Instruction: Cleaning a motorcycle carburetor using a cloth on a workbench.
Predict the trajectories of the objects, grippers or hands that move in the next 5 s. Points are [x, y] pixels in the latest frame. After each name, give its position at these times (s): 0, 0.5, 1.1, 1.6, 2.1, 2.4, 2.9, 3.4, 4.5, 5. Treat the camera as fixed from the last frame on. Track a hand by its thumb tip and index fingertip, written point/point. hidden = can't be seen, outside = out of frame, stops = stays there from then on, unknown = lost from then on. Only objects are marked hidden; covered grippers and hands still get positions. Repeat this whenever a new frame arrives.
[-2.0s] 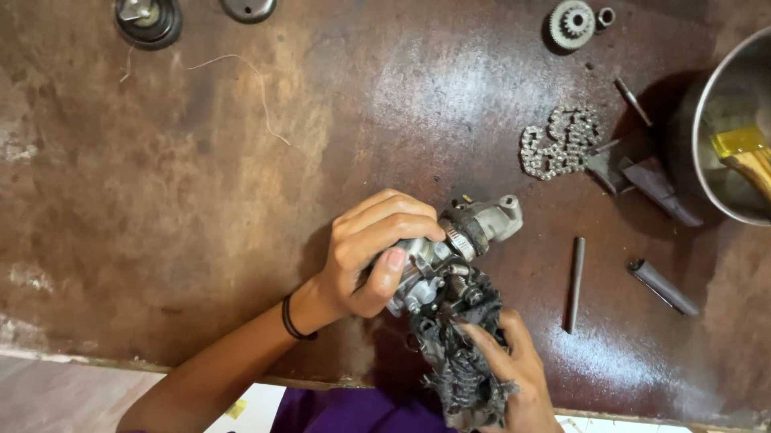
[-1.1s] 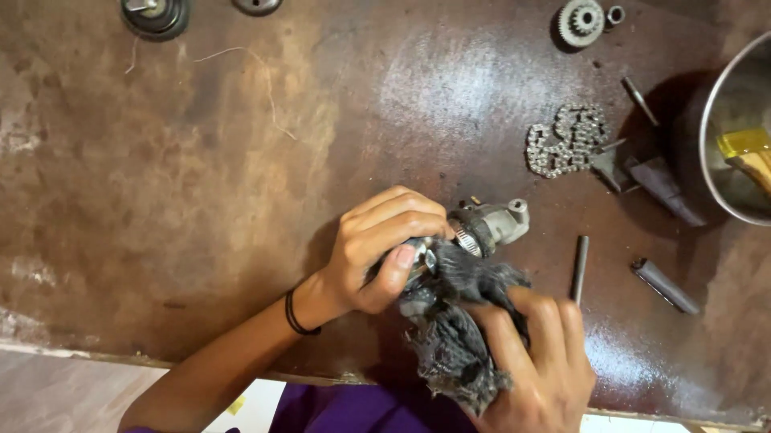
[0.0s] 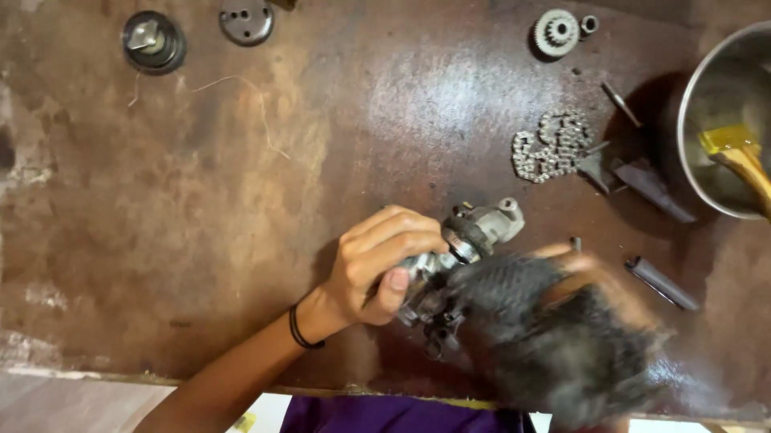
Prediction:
silver metal carburetor: [441, 267] [443, 274] [430, 260] [433, 289] [448, 281] [446, 273] [456, 269] [450, 267] [464, 263] [471, 236]
dirty grey cloth: [557, 334] [491, 207] [492, 193] [335, 257] [423, 193] [499, 221] [691, 150] [458, 198] [474, 176] [486, 149]
left hand: [407, 268]/[438, 247] [434, 247]/[429, 211] [240, 176]/[344, 108] [325, 309]/[268, 232] [430, 336]/[331, 248] [472, 333]/[391, 240] [451, 307]/[409, 225] [450, 297]/[390, 235] [466, 301]/[413, 226] [464, 274]/[411, 203]
right hand: [530, 310]/[525, 293] [473, 220]/[497, 184] [486, 196]/[497, 185] [395, 252]/[346, 219] [397, 211]/[406, 170] [475, 221]/[491, 205] [666, 174]/[642, 137] [461, 249]/[439, 202] [478, 215]/[476, 189] [505, 186]/[490, 148]

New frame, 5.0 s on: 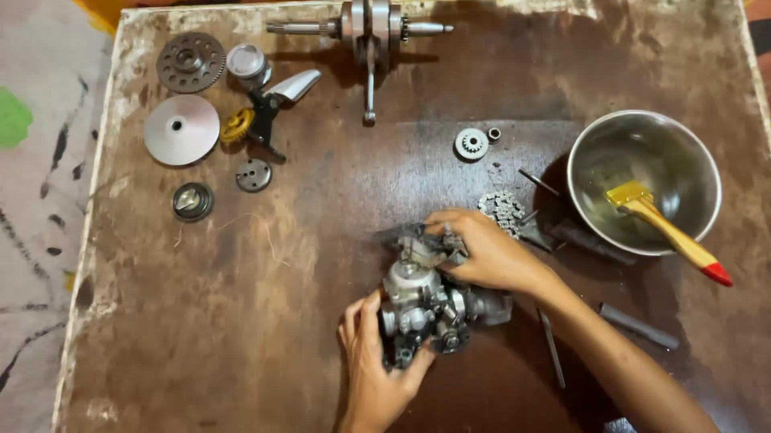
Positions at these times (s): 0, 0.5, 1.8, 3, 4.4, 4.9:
silver metal carburetor: [426, 310] [429, 283] [434, 318] hidden [424, 310] [427, 325]
dirty grey cloth: [424, 245] [435, 216] [528, 267] [406, 349] [450, 318] [446, 323]
left hand: [431, 344]/[375, 291] [421, 317]/[387, 254] [428, 349]/[405, 293] [431, 347]/[410, 294] [434, 345]/[401, 298] [427, 352]/[417, 296]
right hand: [444, 268]/[427, 245] [445, 246]/[431, 221] [508, 294]/[487, 277] [415, 346]/[404, 311] [446, 309]/[442, 287] [419, 328]/[435, 301]

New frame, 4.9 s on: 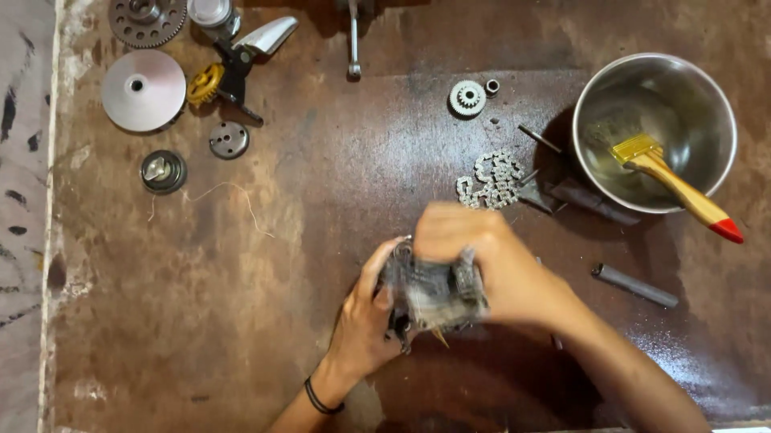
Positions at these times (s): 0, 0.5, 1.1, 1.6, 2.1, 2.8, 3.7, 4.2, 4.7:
silver metal carburetor: [419, 289] [418, 296] [429, 289] [426, 293] [439, 310] [463, 271] [449, 190] [456, 210] [447, 210]
dirty grey cloth: [438, 289] [411, 333] [481, 217] [480, 260] [424, 246] [505, 200] [538, 226] [556, 224] [577, 225]
left hand: [420, 315]/[408, 259] [423, 314]/[391, 247] [403, 304]/[397, 269] [408, 303]/[400, 274] [399, 303]/[416, 299] [409, 253]/[475, 276] [456, 257]/[411, 110] [450, 289]/[410, 145] [462, 286]/[409, 168]
right hand: [409, 295]/[426, 265] [405, 296]/[410, 265] [458, 216]/[471, 203] [470, 273]/[475, 231] [430, 275]/[411, 219] [497, 249]/[481, 176] [504, 232]/[517, 202] [515, 243]/[529, 209] [530, 244]/[551, 213]

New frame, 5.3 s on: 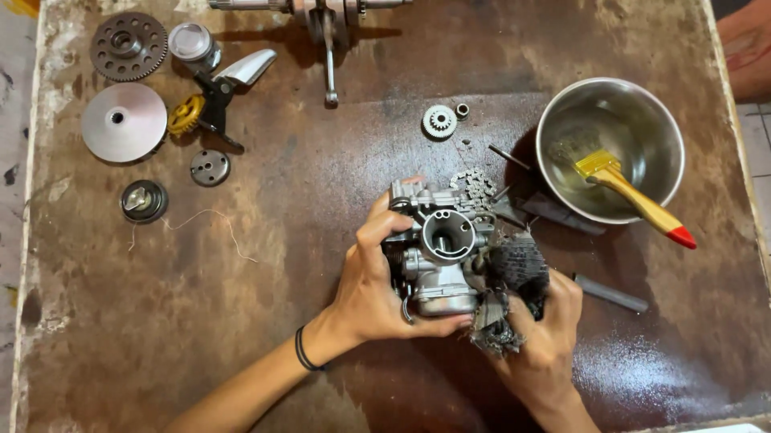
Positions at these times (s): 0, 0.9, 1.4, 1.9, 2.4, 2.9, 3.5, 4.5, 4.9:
silver metal carburetor: [438, 250] [441, 257] [433, 254] [416, 248] [413, 238] [422, 239] [436, 248] [437, 261] [431, 252]
dirty grey cloth: [508, 289] [505, 303] [498, 297] [465, 294] [482, 292] [521, 302] [513, 285] [496, 227] [503, 235]
left hand: [464, 319]/[406, 219] [456, 330]/[409, 224] [452, 320]/[408, 214] [434, 320]/[379, 214] [434, 307]/[374, 206] [450, 310]/[382, 215] [461, 315]/[403, 215] [447, 337]/[415, 232] [439, 327]/[407, 219]
right hand: [471, 317]/[501, 284] [493, 339]/[496, 304] [462, 316]/[467, 281] [448, 328]/[444, 288] [481, 300]/[466, 278] [502, 305]/[519, 282] [499, 319]/[500, 255] [509, 235]/[513, 204] [501, 215]/[504, 198]

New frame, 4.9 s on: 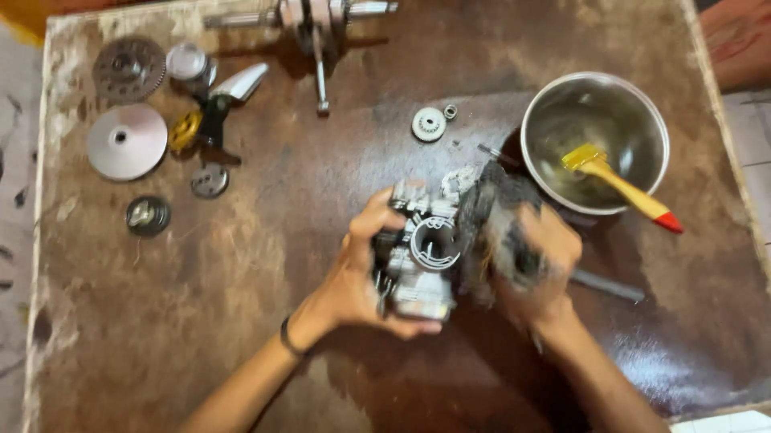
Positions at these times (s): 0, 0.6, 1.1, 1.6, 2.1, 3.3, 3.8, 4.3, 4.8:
silver metal carburetor: [424, 253] [412, 254] [399, 234] [407, 243] [406, 249] [408, 248] [421, 256] [419, 255] [414, 251]
dirty grey cloth: [496, 235] [507, 227] [487, 229] [492, 243] [490, 269] [536, 261] [498, 250] [488, 268] [484, 264]
left hand: [434, 326]/[399, 220] [424, 328]/[381, 220] [414, 297]/[361, 198] [419, 317]/[376, 211] [413, 322]/[370, 219] [416, 322]/[372, 217] [426, 331]/[391, 225] [426, 331]/[386, 227] [419, 326]/[378, 219]
right hand: [494, 215]/[496, 198] [535, 211]/[539, 187] [471, 244]/[479, 216] [478, 279]/[453, 238] [476, 294]/[470, 256] [516, 272]/[517, 249] [489, 256]/[490, 222] [485, 269]/[476, 235] [473, 267]/[477, 231]

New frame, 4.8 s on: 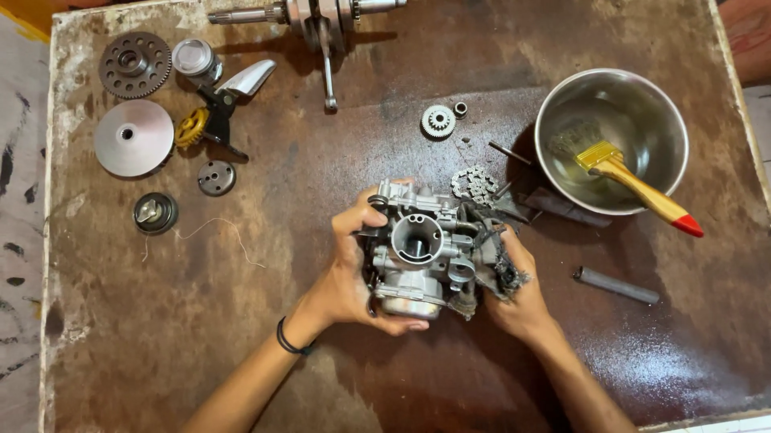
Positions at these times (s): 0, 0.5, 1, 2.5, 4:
dirty grey cloth: [489, 262] [493, 268] [498, 259] [491, 257] [496, 246]

